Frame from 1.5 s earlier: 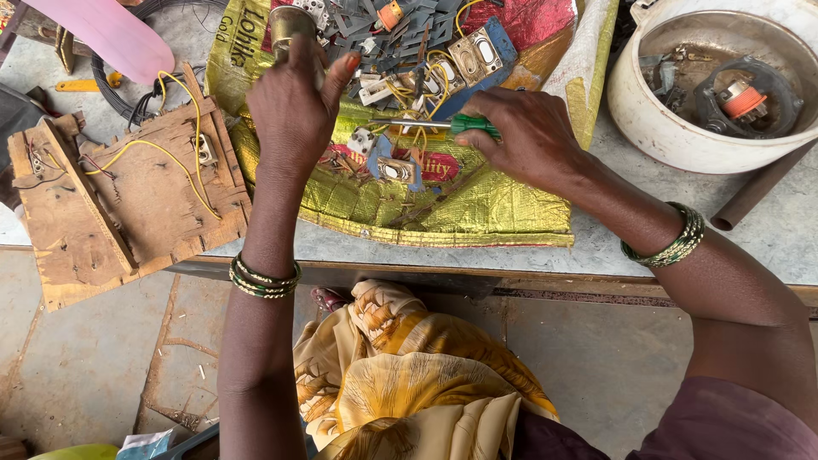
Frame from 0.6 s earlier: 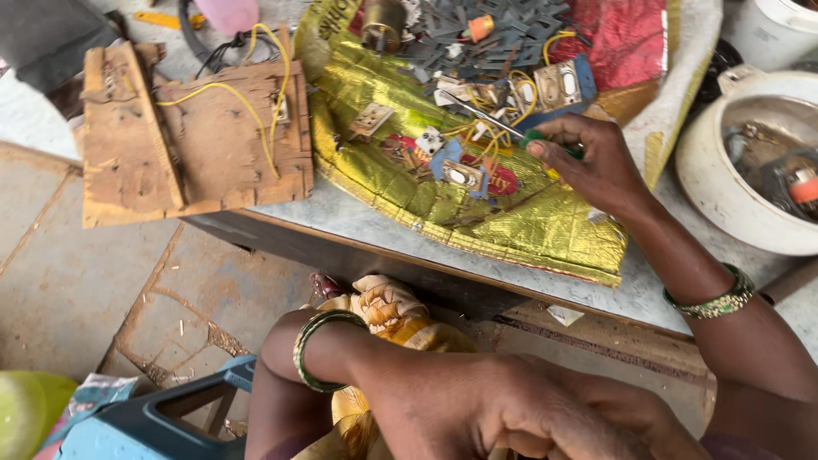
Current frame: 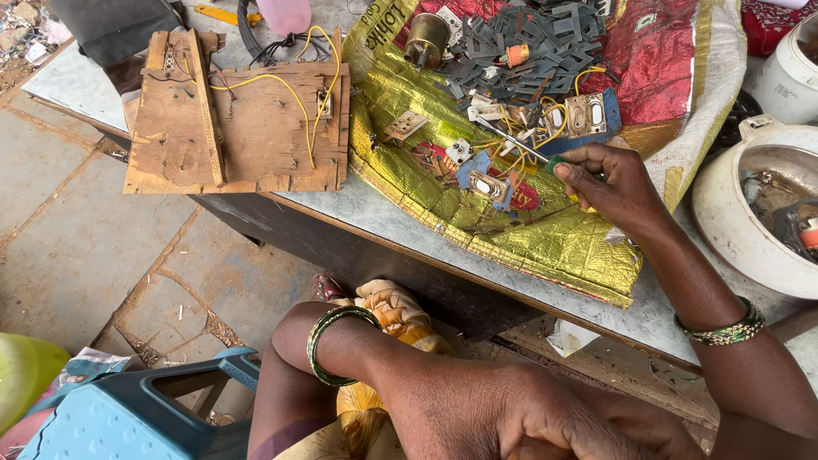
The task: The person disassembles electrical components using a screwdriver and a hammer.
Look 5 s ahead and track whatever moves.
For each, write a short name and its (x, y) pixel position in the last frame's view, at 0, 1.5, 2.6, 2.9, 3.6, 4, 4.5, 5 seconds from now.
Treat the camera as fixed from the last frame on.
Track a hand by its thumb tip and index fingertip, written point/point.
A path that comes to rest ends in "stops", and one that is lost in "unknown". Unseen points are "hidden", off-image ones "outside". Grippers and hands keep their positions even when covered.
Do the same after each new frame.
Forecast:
green-handled screwdriver: (544, 160) (607, 124) (600, 146) (587, 151) stops
small white ceramic switch block: (459, 151) (474, 156) (458, 145) (470, 160) (464, 163) (454, 164) (467, 160) (458, 162)
left hand: (581, 385)/(766, 415) (467, 176)/(483, 145) (451, 151)/(449, 155) (465, 176)/(466, 162) (459, 182)/(448, 150) (451, 181)/(445, 155) (461, 175)/(466, 141) (471, 165)/(476, 144)
right hand: (559, 171)/(557, 167) (626, 140)/(633, 118) (611, 162)/(623, 143) (509, 184)/(502, 153) (484, 164)/(481, 157) (497, 176)/(468, 156) (498, 151)/(484, 136) (520, 132)/(507, 129)

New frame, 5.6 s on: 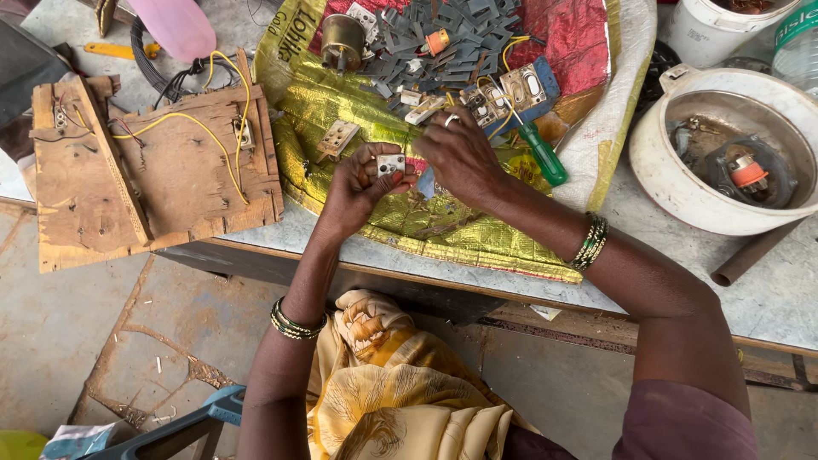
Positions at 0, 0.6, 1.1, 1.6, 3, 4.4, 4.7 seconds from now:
small white ceramic switch block: (390, 165) (342, 143) (332, 148) (315, 163) (328, 176) (317, 189) (315, 189)
bunch of small metal scraps: hidden hidden hidden (379, 169) (392, 154) (384, 139) (381, 144)
left hand: (396, 174)/(396, 152) (351, 149)/(344, 119) (325, 154)/(324, 119) (291, 144)/(308, 140) (311, 144)/(326, 158) (295, 149)/(315, 137) (294, 149)/(313, 135)
right hand: (436, 146)/(426, 152) (454, 127)/(435, 108) (452, 150)/(455, 144) (395, 166)/(383, 159) (386, 152)/(387, 146) (366, 126)/(370, 125) (378, 173)/(377, 167)

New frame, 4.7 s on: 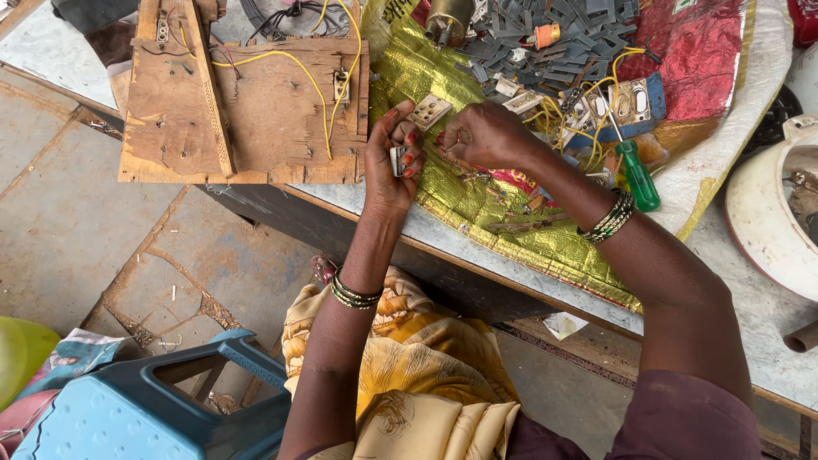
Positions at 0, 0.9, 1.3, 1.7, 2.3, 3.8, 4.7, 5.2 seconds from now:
bunch of small metal scraps: (473, 130) (459, 143) (476, 122) (499, 94) (478, 171) hidden hidden (573, 151)
left hand: (389, 114)/(409, 104) (391, 116)/(411, 108) (392, 117)/(412, 108) (394, 117)/(412, 109) (397, 117)/(414, 109) (399, 119)/(416, 112) (406, 123)/(421, 118) (479, 179)/(469, 194)
right hand: (457, 158)/(456, 151) (461, 155)/(447, 149) (458, 154)/(452, 151) (482, 87)/(485, 91) (476, 157)/(474, 156) (479, 158)/(477, 156) (532, 216)/(533, 213) (538, 144)/(538, 155)

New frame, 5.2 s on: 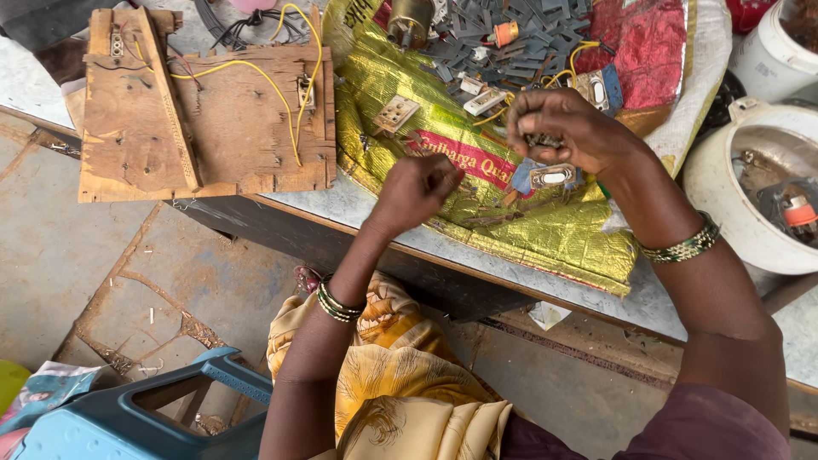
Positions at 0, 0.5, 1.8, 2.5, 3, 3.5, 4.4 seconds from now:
beige square socket: (396, 114) (396, 114) (423, 122) (446, 112) (464, 104) stops
bunch of small metal scraps: (542, 139) hidden (368, 69) stops
left hand: (457, 173)/(448, 189) (468, 180)/(452, 183) (472, 177)/(455, 185) (383, 179)/(378, 175) (380, 178)/(378, 175) (380, 175)/(379, 176) (331, 132)/(402, 135)
right hand: (510, 136)/(511, 147) (386, 73)/(383, 74) (444, 129)/(400, 92) (446, 102)/(427, 104) (441, 159)/(447, 164) (442, 208)/(432, 175) (486, 153)/(483, 143)

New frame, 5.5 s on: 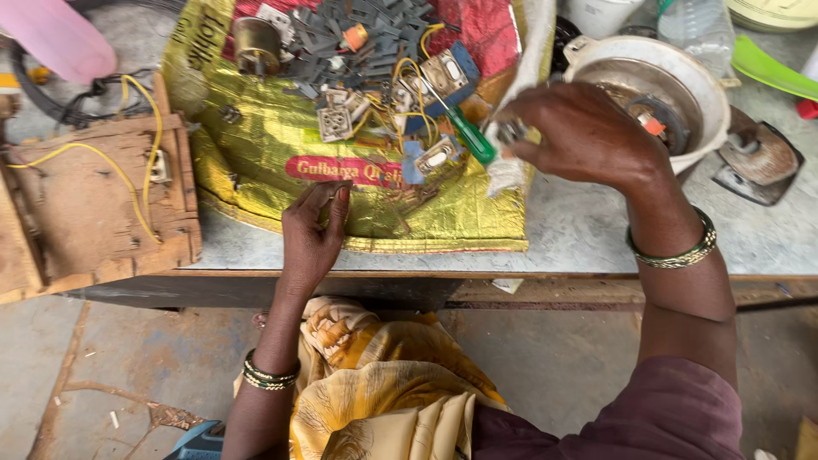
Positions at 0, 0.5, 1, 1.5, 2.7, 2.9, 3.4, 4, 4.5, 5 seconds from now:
green-handled screwdriver: (452, 114) (452, 114) (452, 114) (452, 114) (521, 36) (512, 38) (451, 129) (445, 159) (444, 157) (449, 151)
small white ceramic switch block: (507, 133) (570, 249) stops
single switch on blue plate fragment: (433, 157) (433, 157) (433, 157) (433, 157) (415, 115) (388, 90) (341, 118) (345, 123) stops
left hand: (345, 191)/(350, 186) (345, 197)/(347, 181) (328, 200)/(329, 190) (307, 190)/(312, 184) (448, 150)/(452, 107) (389, 104)/(386, 56) (333, 109)/(349, 86) (329, 114)/(349, 89) (337, 111)/(356, 92) (341, 113)/(358, 91)
right hand: (506, 146)/(497, 127) (528, 362)/(504, 322) (437, 416)/(396, 390) (451, 260)/(441, 231) (516, 50)/(525, 15) (509, 58)/(512, 17) (457, 150)/(443, 122) (456, 166)/(444, 155) (456, 168)/(441, 153) (462, 171)/(445, 142)

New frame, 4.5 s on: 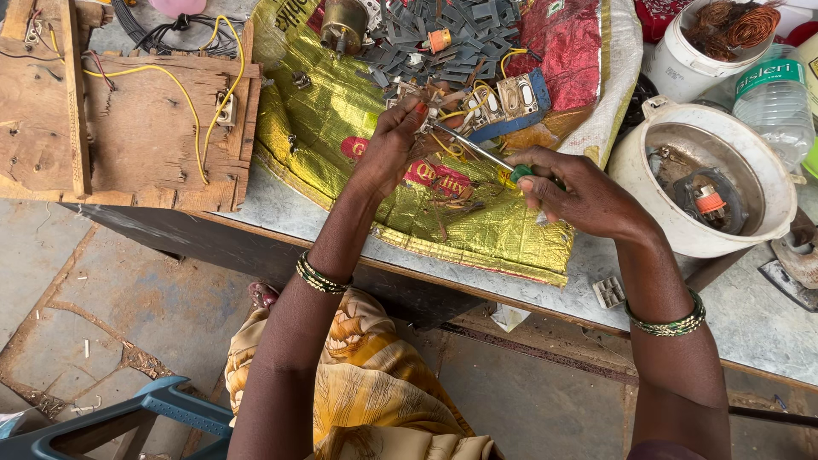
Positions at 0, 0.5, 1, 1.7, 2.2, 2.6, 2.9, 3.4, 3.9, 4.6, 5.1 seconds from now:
green-handled screwdriver: (513, 170) (518, 167) (519, 167) (521, 169) (517, 173) (512, 172) (510, 171) (561, 123) (468, 124) stops
single switch on blue plate fragment: (423, 118) (426, 118) (427, 118) (429, 119) (436, 121) (430, 116) (424, 116) (414, 114) (435, 113) (439, 112) (441, 115)
left hand: (421, 103)/(441, 91) (424, 106)/(443, 91) (425, 108)/(444, 92) (428, 112)/(445, 96) (437, 124)/(448, 97) (431, 117)/(440, 90) (426, 117)/(431, 92) (418, 112)/(431, 109) (433, 114)/(438, 94) (439, 119)/(441, 96) (442, 122)/(449, 97)
right hand: (523, 183)/(508, 167) (526, 188)/(515, 158) (527, 189)/(515, 157) (528, 190)/(518, 159) (521, 188)/(517, 167) (507, 185)/(518, 179) (505, 185)/(521, 161) (562, 114)/(563, 120) (442, 131)/(466, 145) (449, 134)/(467, 153) (450, 137)/(461, 144)

